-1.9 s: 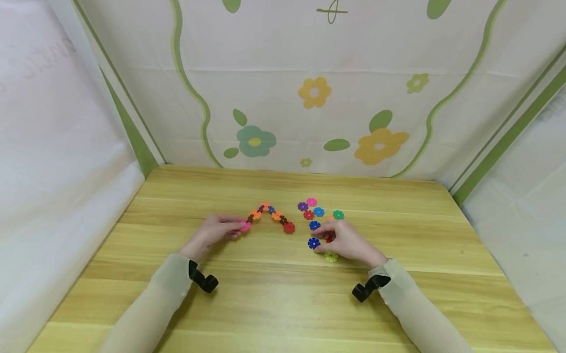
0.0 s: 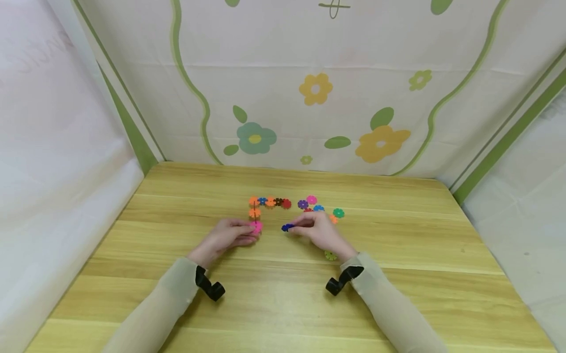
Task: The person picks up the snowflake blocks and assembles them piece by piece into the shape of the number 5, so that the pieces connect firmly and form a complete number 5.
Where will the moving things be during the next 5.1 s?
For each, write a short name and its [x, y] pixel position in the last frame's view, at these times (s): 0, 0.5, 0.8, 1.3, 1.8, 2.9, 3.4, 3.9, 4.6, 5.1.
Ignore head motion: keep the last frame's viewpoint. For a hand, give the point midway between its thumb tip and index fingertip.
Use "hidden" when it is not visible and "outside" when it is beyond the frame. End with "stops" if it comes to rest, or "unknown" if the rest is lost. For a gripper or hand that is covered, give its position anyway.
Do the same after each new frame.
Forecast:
dark blue snowflake block: [287, 227] [270, 227] [268, 227] [265, 227] stops
orange snowflake block: [333, 220] [333, 220] [333, 220] [333, 220] [333, 220] [333, 220] [333, 220] [331, 219] [329, 218] [310, 224]
right hand: [289, 230] [271, 229] [269, 229] [267, 230] [266, 229] [334, 218] [332, 219] [331, 220] [326, 219] [310, 225]

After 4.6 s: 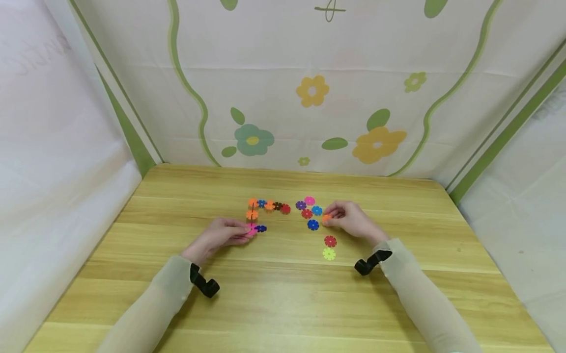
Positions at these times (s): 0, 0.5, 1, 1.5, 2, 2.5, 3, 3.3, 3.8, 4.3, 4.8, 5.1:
orange snowflake block: [326, 219] [308, 225] [290, 227] [280, 227] [274, 230] stops
right hand: [324, 220] [308, 226] [291, 225] [279, 225] [273, 227] stops

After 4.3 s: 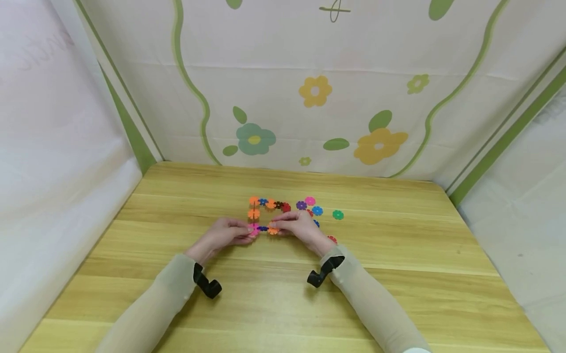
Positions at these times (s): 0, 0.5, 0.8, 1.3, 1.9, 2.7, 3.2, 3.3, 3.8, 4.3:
multicolored snowflake block chain: [254, 214] [254, 214] [253, 214] [254, 215] [258, 219] [257, 236] [269, 239] [270, 238] [276, 237] [276, 239]
dark blue snowflake block: [263, 228] [263, 228] [262, 228] [266, 224] [270, 225] [275, 231] [280, 222] [281, 221] [287, 221] [289, 224]
orange snowflake block: [273, 229] [272, 229] [272, 230] [275, 224] [278, 220] [278, 222] [278, 212] [278, 211] [284, 210] [287, 213]
left hand: [251, 232] [250, 231] [251, 231] [252, 232] [254, 216] [273, 224] [273, 218] [274, 216] [281, 215] [283, 217]
right hand: [271, 224] [272, 224] [272, 224] [273, 216] [279, 216] [279, 215] [302, 208] [307, 212] [313, 226] [311, 230]

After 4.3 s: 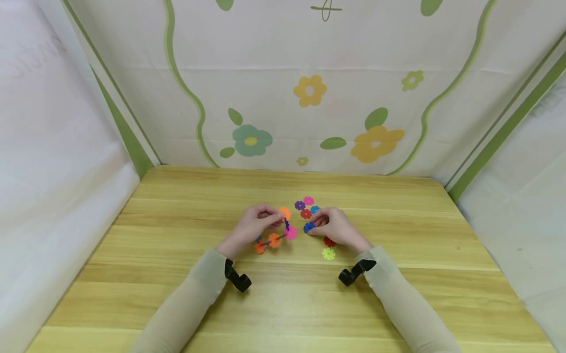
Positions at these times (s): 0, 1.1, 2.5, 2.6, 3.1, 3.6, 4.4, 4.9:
blue snowflake block: [309, 227] [305, 215] [295, 212] stops
right hand: [309, 230] [308, 214] [298, 210] [297, 209] [295, 211] [300, 201] stops

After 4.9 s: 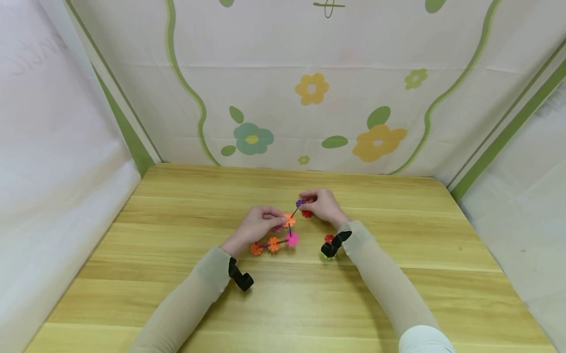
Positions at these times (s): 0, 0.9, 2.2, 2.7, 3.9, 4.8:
purple snowflake block: [301, 204] [306, 210] [310, 215] [311, 200] [299, 206] [295, 204]
red snowflake block: [307, 214] [310, 217] [318, 225] stops
right hand: [299, 202] [303, 206] [310, 212] [311, 197] [300, 202] [295, 200]

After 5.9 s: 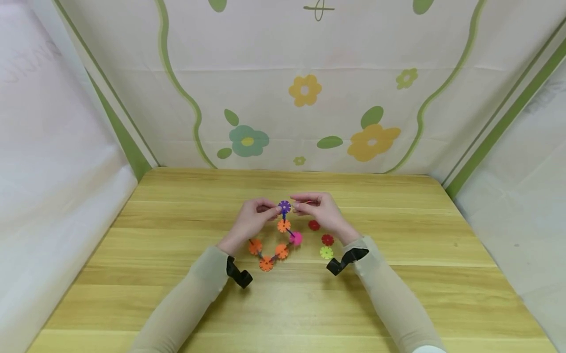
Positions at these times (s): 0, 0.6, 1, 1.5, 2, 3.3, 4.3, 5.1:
red snowflake block: [314, 226] [314, 226] [313, 225] [314, 225] [315, 222] [293, 202] stops
right hand: [293, 202] [315, 219] [314, 225] [313, 227] [314, 222] [297, 201] [290, 198] [292, 196]

